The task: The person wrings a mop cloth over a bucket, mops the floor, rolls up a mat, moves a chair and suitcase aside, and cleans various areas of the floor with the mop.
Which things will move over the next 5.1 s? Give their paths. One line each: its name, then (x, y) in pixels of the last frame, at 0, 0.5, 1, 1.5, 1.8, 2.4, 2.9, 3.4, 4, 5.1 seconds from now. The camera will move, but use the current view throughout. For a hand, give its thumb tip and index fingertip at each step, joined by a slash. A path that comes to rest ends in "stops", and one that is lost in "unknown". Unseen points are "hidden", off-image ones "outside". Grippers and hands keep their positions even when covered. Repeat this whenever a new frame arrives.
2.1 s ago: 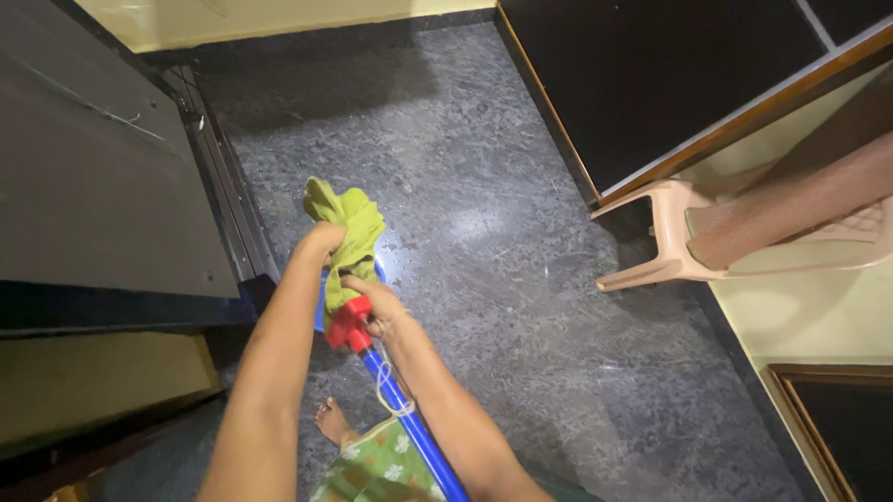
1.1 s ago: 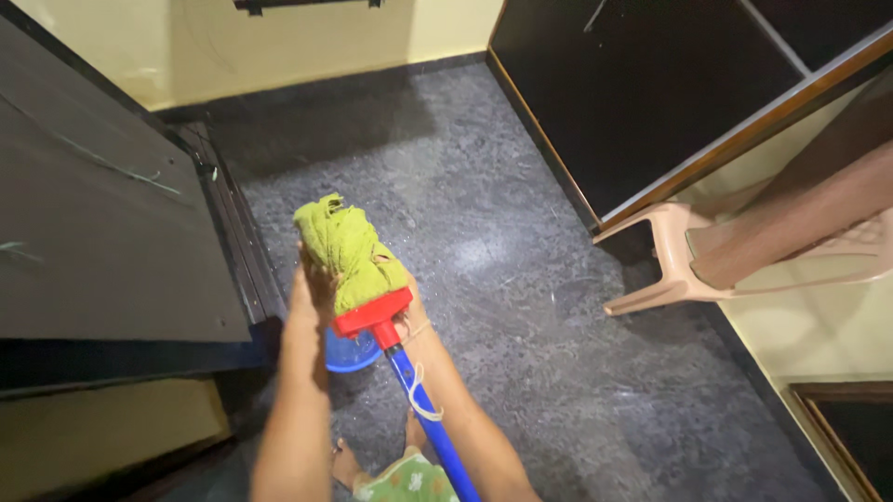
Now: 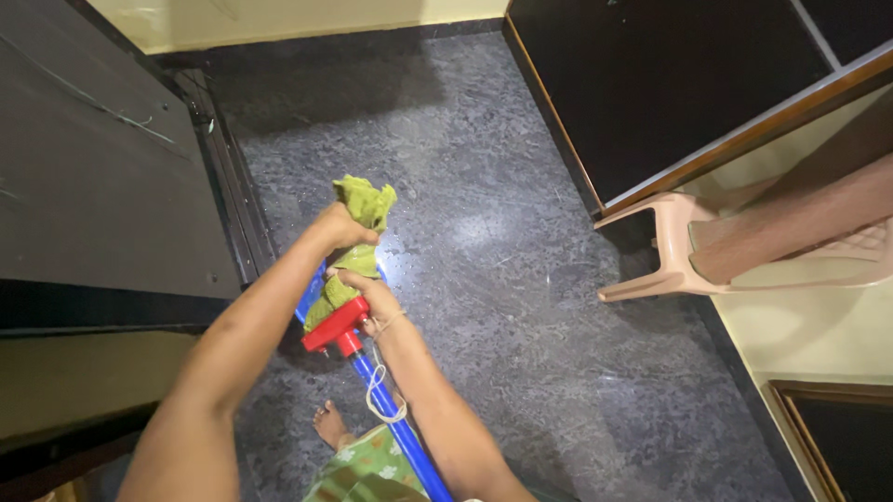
blue-handled mop with green cloth head: (349, 343) (343, 339) (390, 311) (417, 324) (416, 337) (368, 339) (363, 331) (415, 317) (400, 321) (373, 322)
left hand: (377, 241)/(359, 221) (376, 244)/(349, 206) (341, 194)/(359, 199) (291, 211)/(360, 181) (356, 194)/(360, 160) (376, 220)/(369, 201) (364, 227)/(357, 206) (301, 196)/(336, 167) (359, 187)/(354, 164) (365, 221)/(358, 201)
right hand: (339, 273)/(330, 269) (344, 270)/(350, 255) (358, 231)/(341, 230) (376, 232)/(342, 228) (386, 242)/(354, 239) (339, 256)/(339, 252) (344, 259)/(351, 244) (366, 218)/(325, 227) (373, 248)/(346, 238) (354, 259)/(344, 260)

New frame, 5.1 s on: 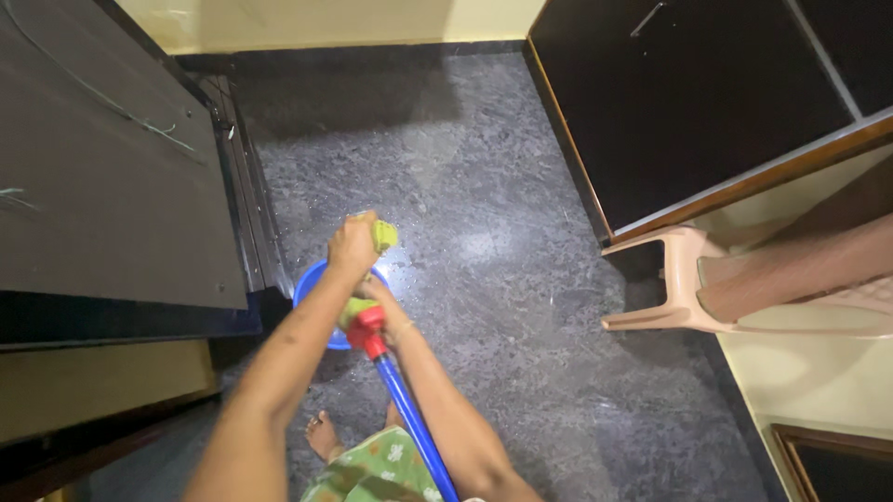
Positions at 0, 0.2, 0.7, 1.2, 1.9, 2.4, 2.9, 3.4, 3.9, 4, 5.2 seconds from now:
blue-handled mop with green cloth head: (374, 346) (392, 336) (414, 369) (440, 371) (364, 356) (364, 358) (395, 362) (430, 370) (450, 391) (446, 398) (353, 372)
left hand: (375, 244)/(370, 223) (389, 230)/(365, 189) (276, 193)/(373, 143) (366, 185)/(365, 165) (384, 252)/(399, 218) (382, 238)/(384, 235) (400, 218)/(383, 185) (333, 210)/(398, 167) (392, 208)/(395, 206) (401, 204)/(397, 213) (383, 243)/(373, 244)
right hand: (361, 280)/(351, 280) (373, 257)/(346, 272) (387, 253)/(335, 254) (433, 274)/(360, 263) (344, 292)/(355, 270) (350, 278)/(357, 274) (378, 245)/(338, 255) (408, 242)/(358, 248) (435, 272)/(372, 270) (415, 283)/(364, 283) (329, 289)/(338, 269)

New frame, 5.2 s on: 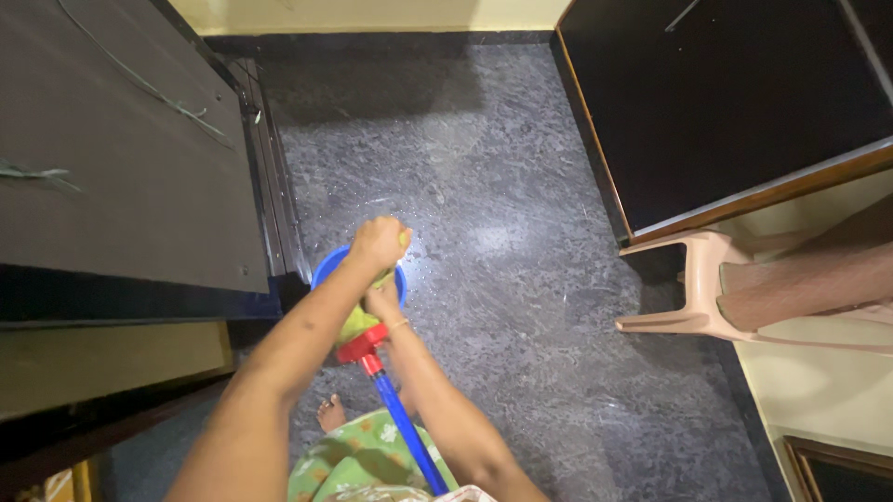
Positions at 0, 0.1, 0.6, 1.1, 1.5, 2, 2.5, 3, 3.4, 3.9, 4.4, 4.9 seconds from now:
blue-handled mop with green cloth head: (371, 364) (380, 362) (428, 357) (445, 350) (404, 348) (374, 329) (389, 325) (435, 298) (482, 237) (552, 271) (674, 165) (686, 74)
left hand: (405, 237)/(395, 237) (406, 220)/(390, 213) (368, 217)/(400, 208) (434, 198)/(440, 180) (436, 237)/(437, 209) (396, 248)/(390, 229) (386, 236)/(379, 219) (447, 325)/(449, 313) (487, 244)/(493, 254) (504, 226)/(515, 236) (562, 195)/(547, 207) (642, 66)/(632, 64)
right hand: (350, 281)/(359, 261) (360, 273)/(361, 258) (435, 248)/(379, 250) (461, 297)/(412, 280) (390, 297)/(380, 278) (360, 284)/(354, 281) (373, 283)/(368, 283) (421, 225)/(432, 208) (488, 268)/(494, 258) (573, 260)/(590, 254) (637, 156)/(629, 183) (658, 65)/(643, 84)

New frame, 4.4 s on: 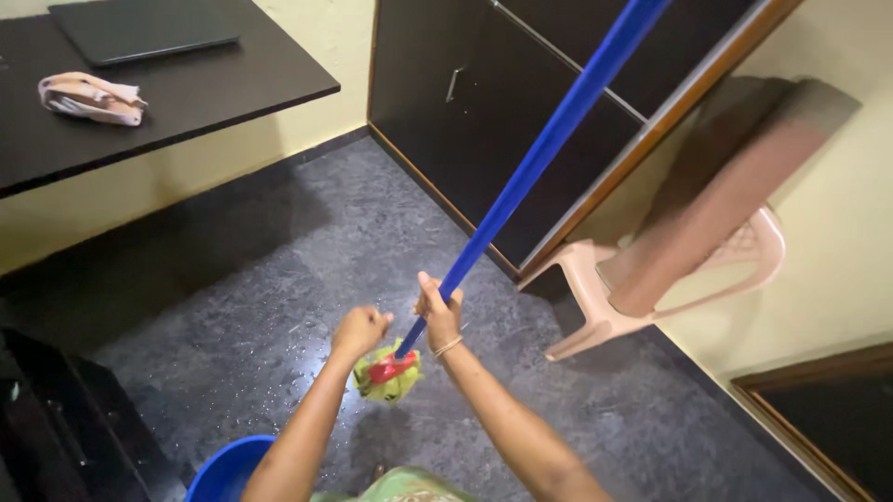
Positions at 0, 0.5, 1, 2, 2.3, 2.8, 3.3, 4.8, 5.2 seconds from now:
blue-handled mop with green cloth head: (460, 269) (446, 165) (425, 88) (464, 66) (444, 53) (354, 16) (349, 3) outside (374, 8)
left hand: (394, 318)/(386, 335) (401, 178)/(392, 178) (402, 51)/(392, 45) outside outside outside outside outside outside
right hand: (423, 276)/(429, 303) (418, 167)/(415, 188) (396, 110)/(400, 111) (449, 119)/(456, 127) (427, 116)/(430, 130) (345, 85)/(345, 91) (371, 53)/(371, 52) (334, 44)/(338, 55) (359, 65)/(369, 79)

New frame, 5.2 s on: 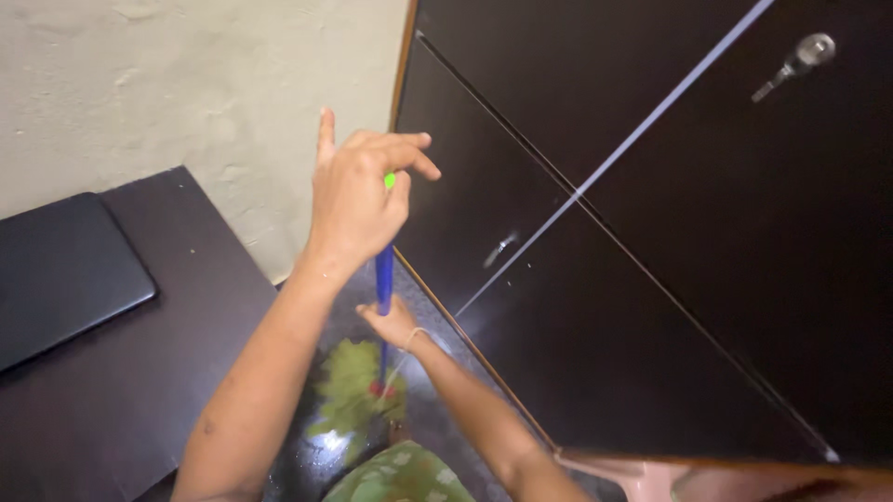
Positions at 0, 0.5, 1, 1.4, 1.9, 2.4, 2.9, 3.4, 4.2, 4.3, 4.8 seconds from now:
blue-handled mop with green cloth head: (384, 293) (421, 397) (352, 430) outside outside outside outside outside outside outside outside
left hand: (396, 177)/(428, 177) (428, 370)/(462, 367) outside outside outside unknown
right hand: (359, 308)/(376, 325) (415, 384)/(420, 402) (266, 459)/(278, 453) outside outside outside outside outside outside outside outside

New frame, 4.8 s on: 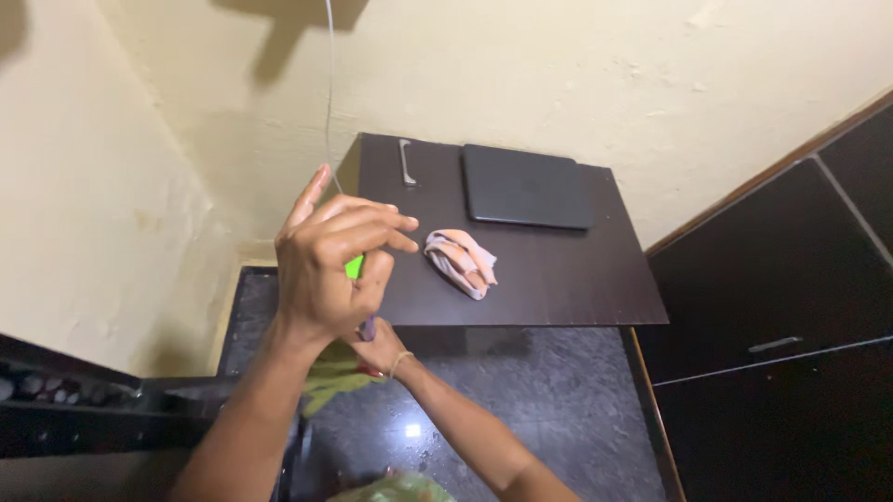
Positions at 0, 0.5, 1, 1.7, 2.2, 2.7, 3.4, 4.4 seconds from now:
blue-handled mop with green cloth head: (366, 330) (315, 315) (249, 282) (311, 320) (444, 353) (458, 469) (515, 406) outside
left hand: (376, 249)/(403, 249) (271, 268)/(339, 265) (206, 272)/(251, 276) (287, 212)/(317, 220) (451, 310)/(467, 310) outside (610, 420)/(618, 417) outside
right hand: (343, 336)/(353, 341) (313, 331)/(321, 351) (231, 281)/(228, 286) (299, 339)/(299, 334) (422, 354)/(431, 362) (377, 466)/(380, 464) (477, 381)/(472, 371) outside

